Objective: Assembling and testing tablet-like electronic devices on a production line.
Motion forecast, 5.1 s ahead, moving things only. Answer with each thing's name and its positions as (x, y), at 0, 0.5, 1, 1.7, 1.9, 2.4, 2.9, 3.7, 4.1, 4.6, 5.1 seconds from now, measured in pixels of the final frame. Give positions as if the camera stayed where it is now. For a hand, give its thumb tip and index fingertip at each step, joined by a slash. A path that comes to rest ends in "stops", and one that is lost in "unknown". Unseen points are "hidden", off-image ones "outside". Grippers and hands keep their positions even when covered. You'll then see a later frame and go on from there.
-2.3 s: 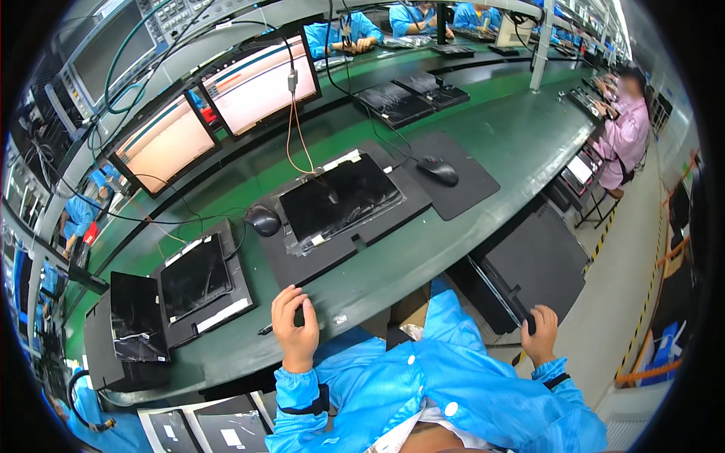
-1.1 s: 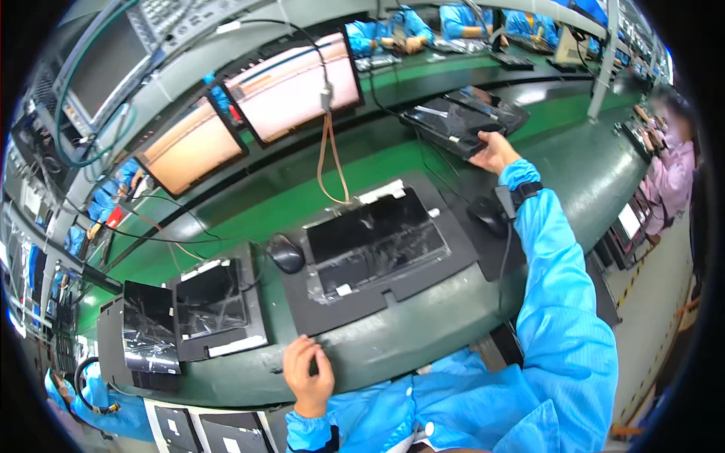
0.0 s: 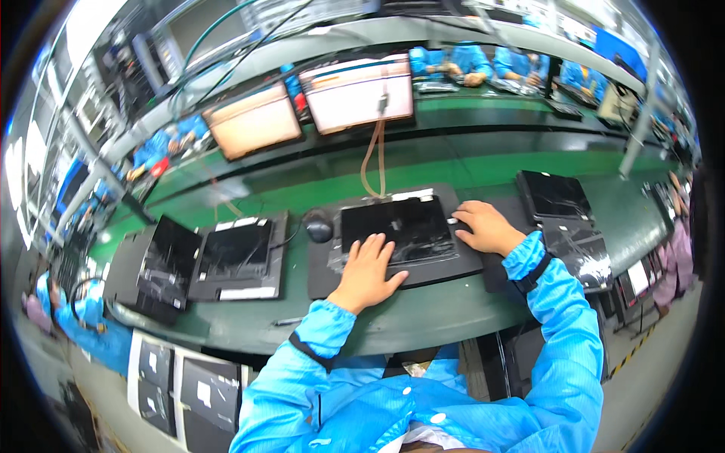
tablet in plastic film with white label: (397, 231) (397, 231) (397, 231) (397, 231) (397, 231) (397, 231) (397, 231) (367, 228) (254, 324) (222, 366) (221, 441)
black pen: (288, 322) (288, 322) (286, 324) (219, 380) (216, 386) (408, 251) (460, 216) (473, 219) (309, 354) (273, 367) (314, 286)
black cable with silver plug: (453, 221) hidden hidden hidden hidden hidden (457, 231) (460, 266) (461, 287) stops
left hand: (403, 275)/(390, 242) (375, 336)/(367, 318) (245, 412)/(214, 411) (255, 416)/(223, 407) (254, 417)/(222, 407) (303, 373)/(285, 350) (409, 273)/(395, 243) (340, 265)/(341, 238) (249, 333)/(254, 319) (222, 377)/(224, 366) (205, 451)/(210, 446)
right hand: (460, 233)/(456, 216) (470, 219)/(463, 205) (326, 314)/(316, 304) (222, 391)/(223, 388) (220, 390)/(218, 387) (415, 241)/(411, 226) (457, 229)/(456, 222) (458, 211)/(465, 193) (288, 359)/(280, 347) (252, 368)/(250, 362) (315, 296)/(337, 294)

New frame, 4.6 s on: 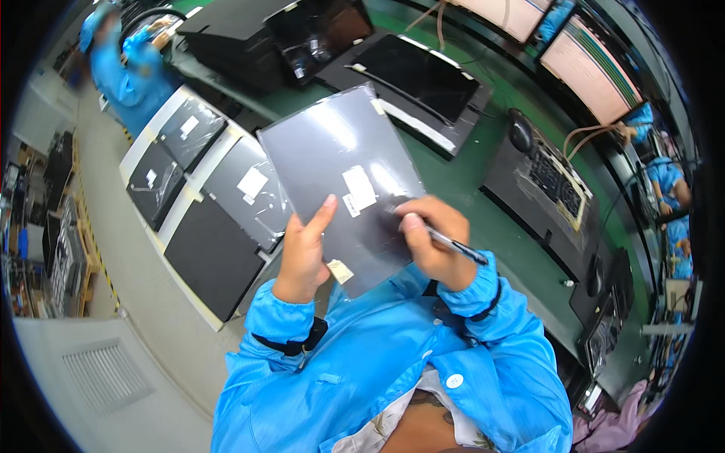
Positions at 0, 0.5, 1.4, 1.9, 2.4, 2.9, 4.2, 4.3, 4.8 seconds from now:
tablet in plastic film with white label: (343, 187) (211, 255) hidden hidden (208, 249) stops
black tablet with small white stickers: (319, 34) (319, 34) (321, 25) (334, 19) (452, 179) (448, 194) (469, 167) (471, 164) (512, 154)
black pen: (442, 238) (478, 175) (471, 163) stops
black cable with silver plug: (570, 283) (570, 283) (570, 283) (570, 283) (570, 283) (561, 283) (538, 236) (537, 237) (580, 240)
left hand: (326, 199)/(328, 184) (187, 262)/(195, 256) (282, 46)/(284, 48) (239, 47)/(251, 45) (351, 158)/(364, 154) (362, 172)/(369, 170) unknown
right hand: (402, 218)/(402, 209) (473, 184)/(490, 199) (582, 255)/(594, 252) (587, 278)/(598, 271) (573, 282)/(585, 265) (552, 287)/(556, 274) (527, 243)/(532, 232) (526, 245)/(531, 234) (558, 233)/(563, 225)

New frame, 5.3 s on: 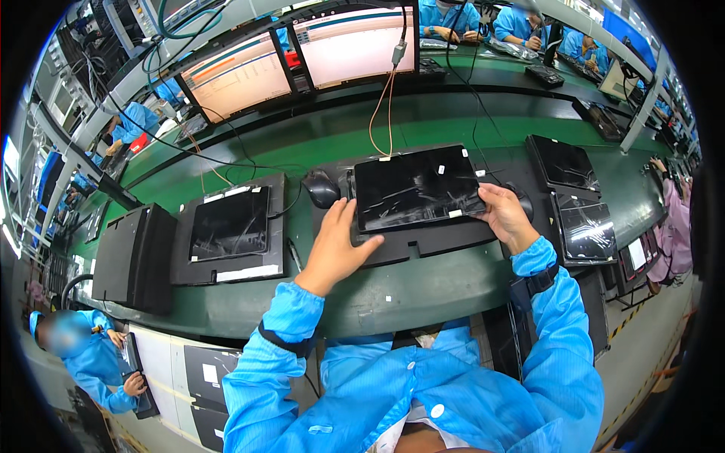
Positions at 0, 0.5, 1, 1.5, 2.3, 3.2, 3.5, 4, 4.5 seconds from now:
tablet in plastic film with grey back: (230, 224) (230, 224) (230, 224) (230, 224) (230, 224) (141, 217) (148, 226) (153, 223) (146, 231)
left hand: (376, 237)/(352, 200) (378, 244)/(359, 205) (364, 237)/(351, 204) (364, 234)/(349, 201) (260, 266)/(226, 241) (149, 237)/(149, 243) (144, 237)/(140, 231) (148, 249)/(119, 251) (277, 286)/(279, 280)
right hand: (480, 188)/(469, 184) (456, 220)/(465, 192) (448, 229)/(455, 200) (561, 247)/(575, 229) (313, 241)/(311, 229) (300, 199)/(297, 163) (315, 208)/(318, 177) (307, 207)/(310, 175) (551, 186)/(569, 167)

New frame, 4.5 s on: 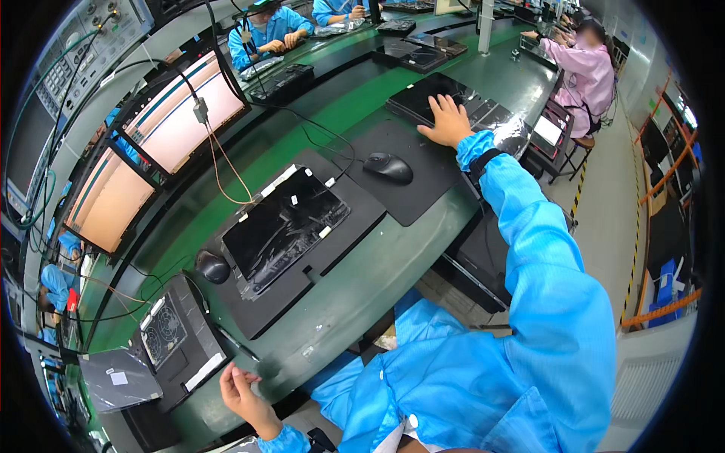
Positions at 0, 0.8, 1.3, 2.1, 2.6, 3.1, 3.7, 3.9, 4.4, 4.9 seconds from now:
black tablet in plastic film: (431, 100) (175, 346) (190, 428) (186, 425) (184, 405) (162, 343) (176, 337) stops
black pen: (238, 344) (238, 344) (238, 344) (238, 344) (238, 344) (238, 344) (238, 344) (237, 350) (234, 329) outside
black cable with black plug: hidden hidden (213, 304) (197, 398) (199, 372) (176, 329) hidden hidden hidden hidden
left hand: (231, 371)/(231, 364) (306, 311)/(242, 304) (215, 436)/(209, 422) (211, 429)/(204, 416) (206, 402)/(202, 388) (175, 332)/(182, 323) (195, 365)/(167, 357) (190, 364)/(162, 359) (281, 448)/(271, 449) outside
right hand: (421, 129)/(429, 100) (235, 369)/(186, 354) (219, 299)/(205, 291) (214, 390)/(200, 387) (214, 372)/(201, 366) (205, 336)/(184, 333) (216, 342)/(195, 337) (205, 331)/(201, 323) (248, 335)/(262, 329) outside

